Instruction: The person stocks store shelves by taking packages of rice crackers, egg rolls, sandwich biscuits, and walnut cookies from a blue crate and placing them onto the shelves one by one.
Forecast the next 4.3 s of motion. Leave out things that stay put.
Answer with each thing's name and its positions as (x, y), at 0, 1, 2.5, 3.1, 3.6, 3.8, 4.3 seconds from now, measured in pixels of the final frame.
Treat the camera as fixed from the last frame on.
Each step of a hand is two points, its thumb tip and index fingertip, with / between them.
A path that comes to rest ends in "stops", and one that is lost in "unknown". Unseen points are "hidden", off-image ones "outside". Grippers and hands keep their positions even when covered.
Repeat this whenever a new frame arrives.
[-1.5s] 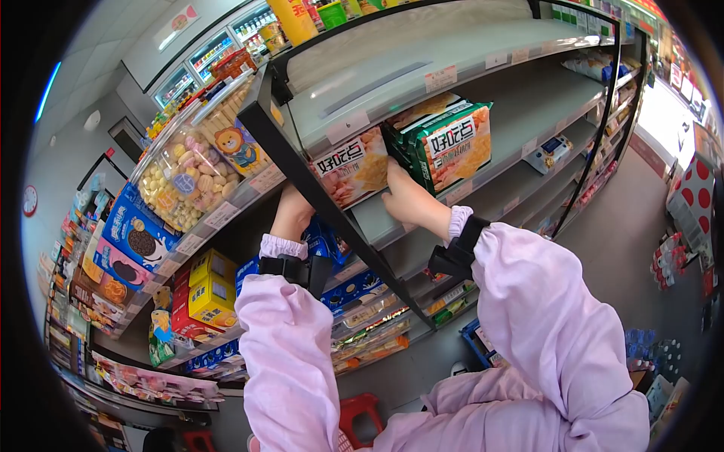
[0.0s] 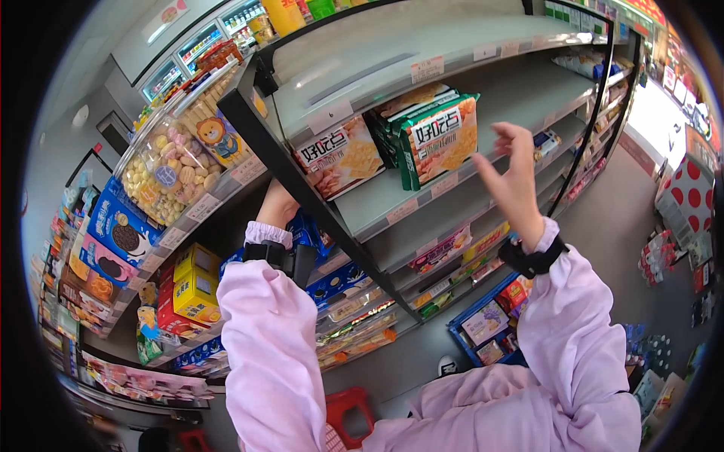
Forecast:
red Haochidian biscuit pack: (337, 157) (334, 162) (354, 158) (354, 158) (354, 158) (354, 158) (346, 159)
left hand: (325, 173)/(323, 161) (310, 170)/(306, 166) (296, 224)/(287, 203) (434, 190)/(395, 159) (452, 179)/(415, 152) (378, 227)/(373, 205) (316, 192)/(323, 177)
right hand: (473, 162)/(488, 126) (459, 132)/(456, 100) (474, 138)/(474, 101) (471, 148)/(474, 111) (478, 141)/(481, 112) (486, 159)/(485, 126) (383, 173)/(378, 145)

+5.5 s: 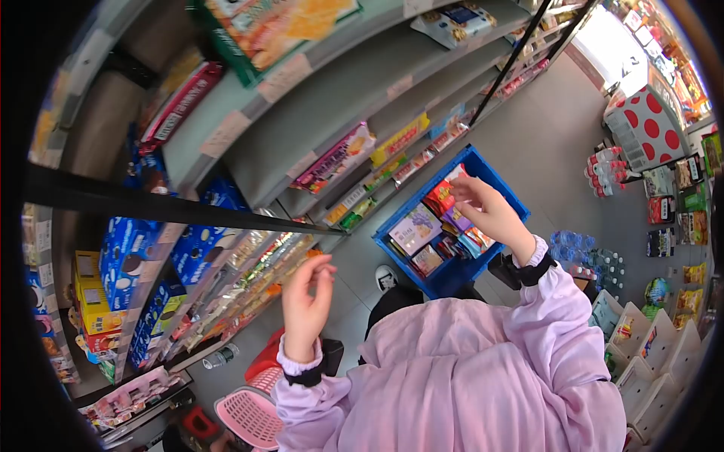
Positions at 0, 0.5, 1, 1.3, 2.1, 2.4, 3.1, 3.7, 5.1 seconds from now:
red Haochidian biscuit pack: (427, 261) (427, 261) (427, 261) (425, 259) (445, 249) (443, 227) (209, 339) (79, 230) (126, 95)
left hand: (325, 273)/(327, 259) (441, 263)/(440, 259) (430, 268)/(427, 265) (424, 264)/(418, 264) (444, 261)/(438, 254) (429, 254)/(414, 239) (227, 378)/(179, 344) (69, 276)/(70, 259) (109, 130)/(114, 120)
right hand: (460, 205)/(453, 184) (466, 256)/(462, 254) (440, 262)/(438, 259) (431, 260)/(433, 253) (462, 255)/(463, 240) (472, 245)/(473, 216) (313, 376)/(246, 296) (119, 156)/(104, 118) (173, 88)/(159, 49)

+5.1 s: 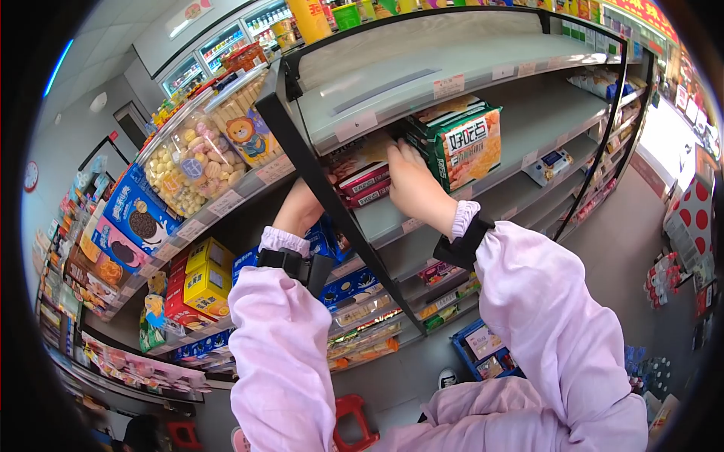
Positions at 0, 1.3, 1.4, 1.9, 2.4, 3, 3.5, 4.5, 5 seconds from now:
red Haochidian biscuit pack: (360, 162) hidden hidden hidden hidden hidden hidden (381, 160) (381, 160)
red Haochidian biscuit pack: (490, 367) (490, 367) (490, 367) (489, 365) (488, 367) (503, 363) (520, 348) (419, 198) (398, 189)
left hand: (334, 176)/(336, 171) (500, 374)/(498, 374) (498, 374)/(496, 375) (488, 370)/(486, 370) (485, 372)/(483, 372) (502, 373)/(501, 375) (505, 360)/(507, 355) (416, 261)/(374, 232) (421, 243)/(365, 220)
right hand: (399, 177)/(394, 147) (516, 379)/(513, 379) (510, 377)/(508, 376) (498, 369)/(498, 364) (493, 368)/(497, 363) (510, 361)/(511, 355) (531, 351)/(535, 340) (466, 211)/(466, 187) (441, 207)/(441, 167)

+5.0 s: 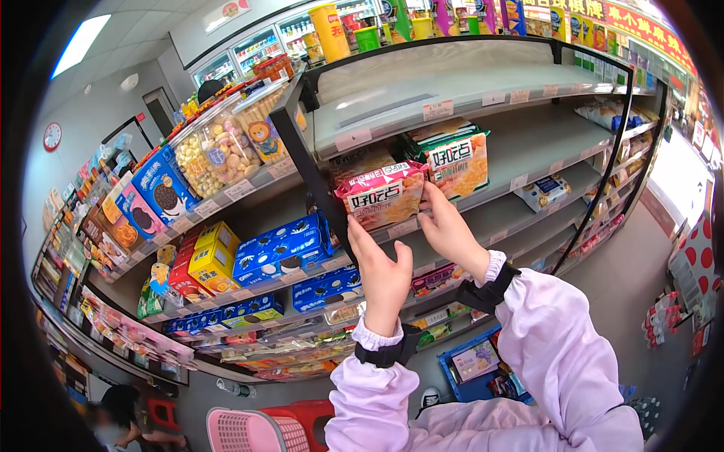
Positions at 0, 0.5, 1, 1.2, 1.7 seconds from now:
left hand: (396, 244)/(350, 217) (388, 231)/(350, 209) (385, 230)/(353, 203) (389, 233)/(359, 207) (474, 333)/(478, 322)
right hand: (421, 216)/(423, 181) (415, 211)/(412, 180) (419, 211)/(414, 182) (421, 213)/(415, 183) (520, 335)/(514, 319)

